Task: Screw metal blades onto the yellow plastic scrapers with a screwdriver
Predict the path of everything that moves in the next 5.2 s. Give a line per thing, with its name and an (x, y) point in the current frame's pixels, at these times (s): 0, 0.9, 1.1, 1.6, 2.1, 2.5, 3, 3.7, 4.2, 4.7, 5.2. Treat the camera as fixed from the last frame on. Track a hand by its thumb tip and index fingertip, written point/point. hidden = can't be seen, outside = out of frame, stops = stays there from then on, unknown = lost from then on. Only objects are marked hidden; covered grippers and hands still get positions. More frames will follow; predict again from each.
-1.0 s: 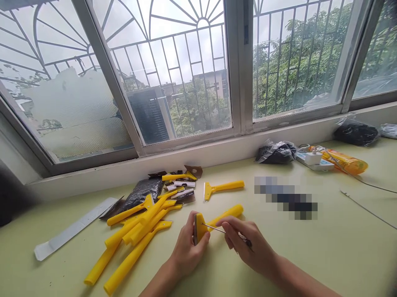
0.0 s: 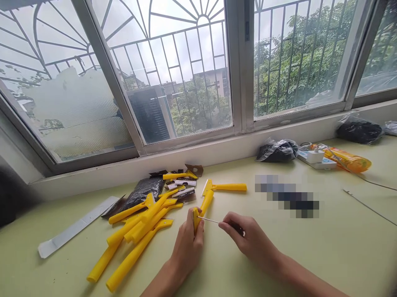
yellow plastic scraper with blade: (203, 208) (204, 207) (205, 207) (204, 208) (204, 207) (205, 208) (208, 212) (211, 208) stops
left hand: (202, 219)/(202, 215) (203, 220)/(203, 216) (203, 219)/(203, 215) (203, 220)/(202, 214) (203, 219)/(199, 213) (204, 219)/(198, 219) (199, 218)/(199, 223) (207, 223)/(205, 217) stops
right hand: (220, 223)/(227, 235) (224, 223)/(221, 231) (221, 220)/(223, 228) (222, 221)/(225, 230) (222, 221)/(224, 230) (223, 220)/(226, 230) (225, 220)/(221, 225) (225, 223)/(221, 222) (224, 221)/(221, 224) (226, 220)/(223, 223) (225, 218)/(233, 230)

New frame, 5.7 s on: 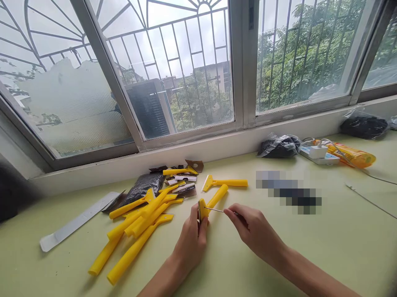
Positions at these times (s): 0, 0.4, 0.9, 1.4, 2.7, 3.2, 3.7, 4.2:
yellow plastic scraper with blade: (212, 202) (211, 202) (211, 203) (212, 202) (200, 198) (199, 199) (203, 200) (208, 200)
small screwdriver: (226, 213) (225, 212) (225, 212) (225, 214) (233, 206) (228, 208) (221, 211) (222, 213)
left hand: (207, 218)/(205, 214) (207, 217)/(205, 213) (208, 217)/(205, 211) (206, 216)/(204, 207) (196, 206)/(197, 211) (200, 209)/(197, 209) (201, 209)/(200, 213) (204, 212)/(202, 217)
right hand: (227, 211)/(231, 223) (226, 214)/(225, 218) (225, 213)/(225, 217) (224, 215)/(226, 221) (230, 204)/(228, 210) (228, 208)/(225, 211) (224, 215)/(214, 213) (225, 215)/(215, 212)

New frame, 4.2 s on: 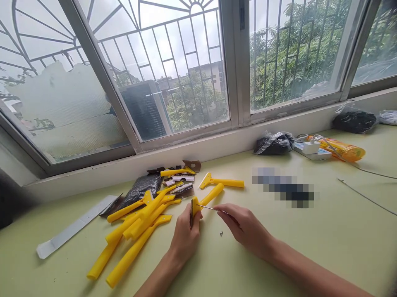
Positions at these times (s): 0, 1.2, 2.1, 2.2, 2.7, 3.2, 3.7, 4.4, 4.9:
yellow plastic scraper with blade: (205, 200) (206, 200) (216, 208) (218, 209) (239, 186) (242, 206) (241, 219) (241, 223) (243, 216)
small screwdriver: (219, 211) (220, 214) (224, 208) (226, 212) (253, 187) (245, 188) (238, 196) (234, 200) (241, 193)
small metal screw: (221, 233) (221, 233) (221, 233) (221, 233) (221, 233) (222, 233) (217, 227) (211, 220) hidden
left hand: (201, 211)/(199, 216) (202, 213)/(201, 217) (211, 222)/(209, 224) (213, 224)/(211, 225) (223, 238)/(223, 222) (220, 232)/(226, 233) (216, 228)/(220, 231) (213, 222)/(214, 220) (212, 223)/(219, 221)
right hand: (222, 213)/(212, 211) (218, 215)/(217, 218) (224, 211)/(216, 196) (224, 211)/(217, 203) (237, 190)/(239, 196) (238, 190)/(237, 203) (224, 200)/(221, 207) (222, 208)/(219, 216) (225, 200)/(220, 207)

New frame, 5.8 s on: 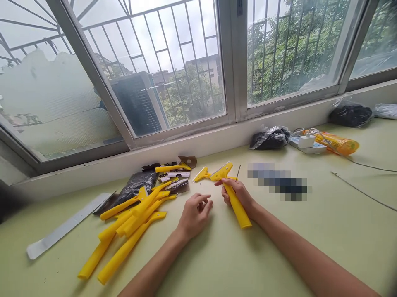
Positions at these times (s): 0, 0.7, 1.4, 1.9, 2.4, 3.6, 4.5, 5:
yellow plastic scraper with blade: (233, 196) (231, 197) (231, 199) (230, 199) (227, 204) (227, 207) stops
small screwdriver: (237, 177) (234, 176) (232, 177) (231, 177) (223, 182) (220, 186) stops
left hand: (210, 200)/(213, 198) (201, 182)/(199, 182) (201, 184)/(199, 186) (205, 187)/(203, 189) (204, 188)/(202, 190) (209, 190)/(209, 189) (208, 189)/(205, 186) (211, 192)/(212, 190)
right hand: (221, 176)/(217, 185) (220, 176)/(216, 187) (218, 178)/(215, 189) (217, 179)/(215, 190) (211, 190)/(212, 198) (209, 191)/(211, 199) (209, 193)/(213, 201) (212, 196)/(211, 202)

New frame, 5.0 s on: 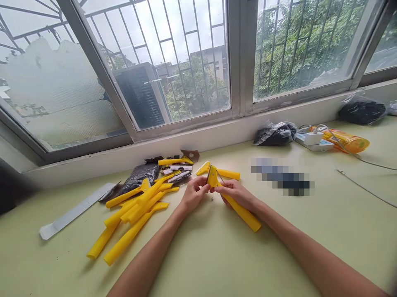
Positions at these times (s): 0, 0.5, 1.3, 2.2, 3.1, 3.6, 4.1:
small screwdriver: (223, 181) (219, 182) (231, 181) (226, 181) stops
right hand: (214, 189)/(213, 195) (212, 187)/(214, 195) (228, 171)/(227, 186) (217, 184)/(233, 193) (217, 184)/(232, 195) (218, 183)/(232, 194) (227, 182)/(227, 185)

